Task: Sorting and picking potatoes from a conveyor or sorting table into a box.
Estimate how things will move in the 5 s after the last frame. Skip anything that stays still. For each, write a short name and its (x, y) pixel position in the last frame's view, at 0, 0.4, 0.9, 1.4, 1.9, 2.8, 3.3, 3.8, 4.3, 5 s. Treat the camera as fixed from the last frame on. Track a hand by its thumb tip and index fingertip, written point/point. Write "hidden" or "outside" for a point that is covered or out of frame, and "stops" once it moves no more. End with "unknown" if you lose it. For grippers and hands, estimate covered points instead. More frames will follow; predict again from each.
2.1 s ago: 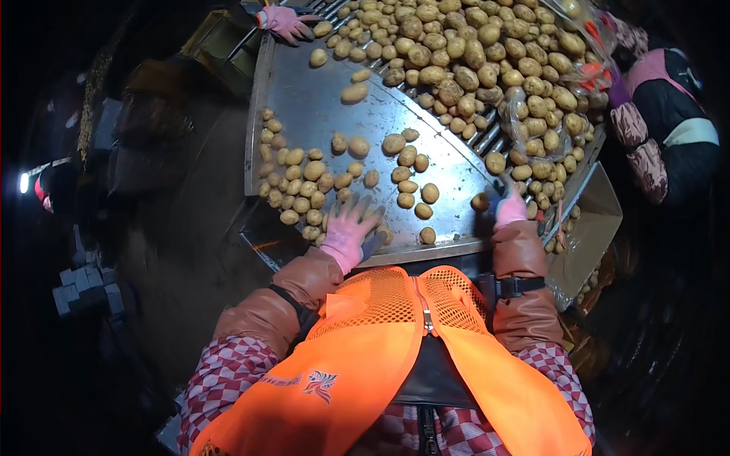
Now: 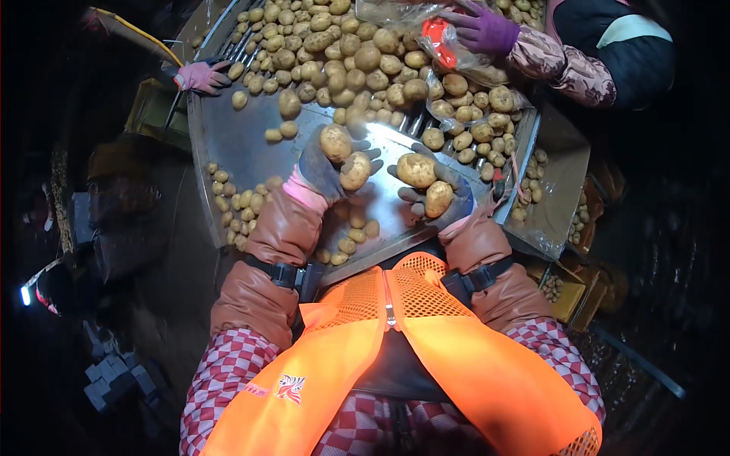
large oval potato: (335, 142) (359, 156) (409, 162) (411, 182) (429, 182) (512, 197) hidden hidden hidden hidden
large tan potato: (355, 170) (373, 189) (412, 200) (402, 218) (423, 215) (501, 229) (553, 208) hidden hidden hidden
large yellow potato: (416, 170) (441, 168) (517, 214) (570, 224) hidden hidden hidden hidden hidden hidden
oblong blemished potato: (438, 198) (450, 200) (518, 245) (550, 226) hidden hidden hidden hidden hidden hidden
large tan potato: hidden hidden hidden hidden hidden (488, 160) (488, 160) (472, 156) (469, 191) hidden
round brown potato: hidden hidden hidden hidden hidden (389, 162) (389, 162) (389, 162) (459, 223) hidden
left hand: (342, 131)/(358, 128) (338, 132)/(375, 145) (396, 138)/(422, 161) (402, 163)/(423, 178) (425, 177)/(437, 183) (352, 203)/(341, 184) (339, 210)/(334, 187) (367, 185)/(365, 163) (435, 196)/(436, 168) (375, 219)/(370, 195)
right hand: (438, 165)/(414, 155) (469, 161)/(428, 154) (545, 211)/(510, 192) (582, 229)/(575, 217) (591, 220)/(575, 206) (534, 196)/(507, 179) (572, 197)/(557, 189) (466, 158)/(468, 153) (483, 189)/(448, 185) (595, 221)/(583, 203)

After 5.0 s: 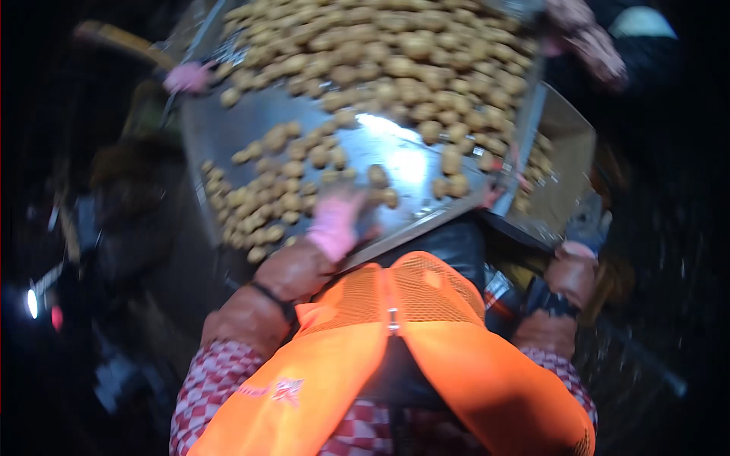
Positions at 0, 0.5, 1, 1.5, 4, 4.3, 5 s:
round speckled potato: hidden (367, 180) (389, 186) hidden hidden hidden hidden
left hand: (354, 217)/(347, 192) (255, 151)/(255, 130) (350, 203)/(350, 188) (350, 179)/(346, 171) (252, 226)/(250, 203) (306, 242)/(306, 224) (315, 210)/(305, 182)
right hand: (590, 203)/(576, 184) (391, 172)/(387, 164) (377, 190)/(377, 170) (430, 159)/(440, 139) (340, 167)/(345, 141) (349, 197)/(347, 190) (470, 143)/(457, 129)

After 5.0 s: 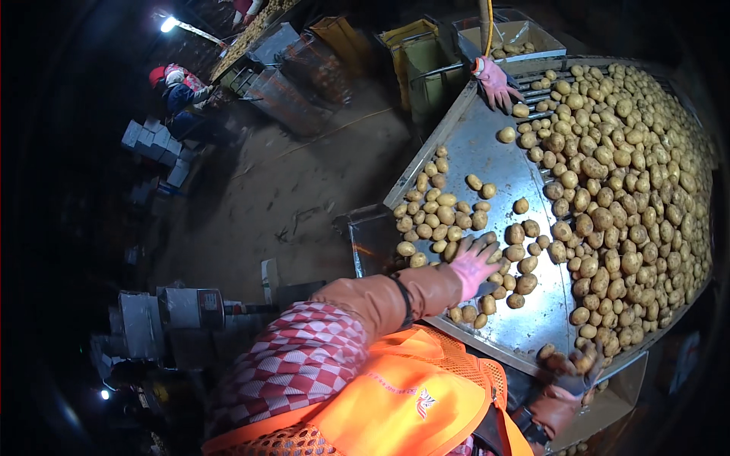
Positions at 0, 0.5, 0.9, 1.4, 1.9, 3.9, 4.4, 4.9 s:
left hand: (487, 282)/(502, 259) (494, 294)/(499, 272) (488, 301)/(501, 288) (441, 275)/(457, 261) (446, 249)/(473, 233) (466, 260)/(469, 240) (467, 255)/(473, 236) (487, 261)/(487, 240)
right hand: (596, 358)/(599, 342) (584, 415)/(592, 407) (587, 421)/(600, 408) (557, 267)/(575, 253) (539, 295)/(548, 282) (610, 296)/(613, 289) (628, 316)/(628, 305) (610, 436)/(617, 426)

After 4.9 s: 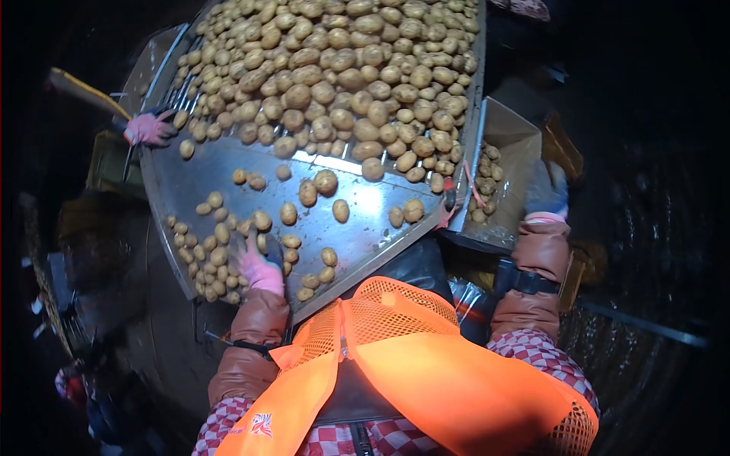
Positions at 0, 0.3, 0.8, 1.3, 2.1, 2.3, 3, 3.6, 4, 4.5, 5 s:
round golden potato: hidden hidden hidden (439, 134) hidden hidden (539, 198) hidden hidden hidden hidden
small yellow potato: hidden hidden hidden hidden hidden hidden (537, 171) (580, 219) hidden hidden hidden
oval brown potato: hidden hidden hidden hidden hidden hidden (329, 212) (329, 212) (329, 212) (343, 207) (360, 201)
left hand: (283, 230)/(265, 219) (299, 246)/(286, 227) (290, 252)/(277, 225) (290, 246)/(280, 227) (320, 232)/(320, 214) (342, 211)/(346, 188) (288, 267)/(283, 246) (298, 257)/(290, 235) (312, 251)/(307, 231) (284, 259)/(270, 238) (280, 257)/(267, 239)
right hand: (559, 177)/(554, 164) (378, 139)/(401, 111) (452, 97)/(472, 80) (443, 124)/(433, 113) (345, 149)/(358, 170) (373, 154)/(363, 136) (526, 188)/(548, 166) (598, 218)/(581, 210) (427, 186)/(423, 173) (327, 211)/(323, 195) (365, 212)/(357, 189)

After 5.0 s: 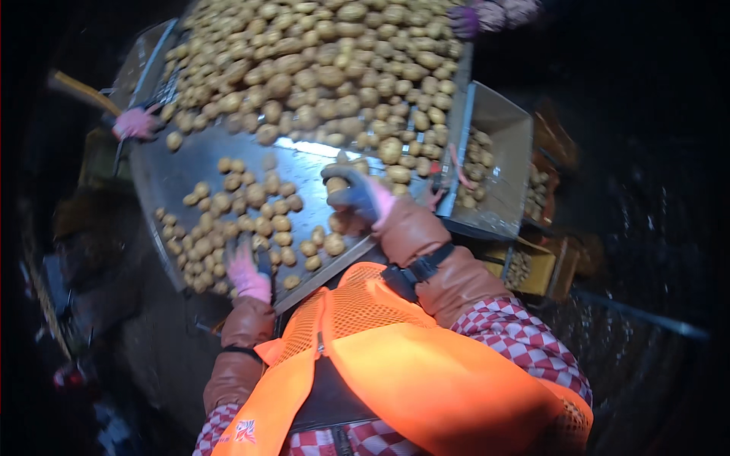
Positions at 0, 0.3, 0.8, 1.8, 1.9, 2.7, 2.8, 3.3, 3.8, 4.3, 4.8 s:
handful of three potatoes: hidden hidden hidden hidden hidden hidden hidden hidden hidden (322, 234) (407, 184)
left hand: (262, 251)/(248, 233) (261, 246)/(248, 229) (262, 250)/(249, 232) (269, 223)/(257, 204) (270, 229)/(259, 210) (271, 248)/(269, 233) (261, 239)/(260, 219) (292, 201)/(283, 194) (269, 197)/(262, 185) (319, 207)/(291, 171) (217, 245)/(201, 225)
right hand: (343, 199)/(335, 177) (549, 171)/(538, 172) (383, 153)/(393, 136) (397, 179)/(408, 152) (390, 184)/(401, 156) (357, 193)/(351, 176) (356, 189)/(356, 170) (330, 191)/(329, 182) (357, 178)/(348, 164) (292, 190)/(269, 218) (450, 174)/(406, 168)

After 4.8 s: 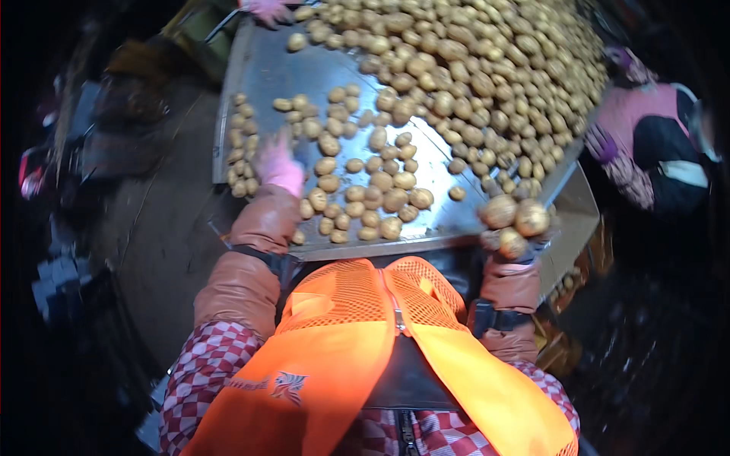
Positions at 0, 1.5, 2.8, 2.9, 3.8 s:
left hand: (289, 158)/(286, 131) (321, 157)/(315, 141) (421, 121)/(425, 115) (421, 128)/(427, 119) (408, 131)/(409, 126)
right hand: (549, 236)/(523, 209) (555, 227)/(536, 212) (456, 164)/(439, 166) (458, 163)/(441, 164) (422, 169)/(418, 158)

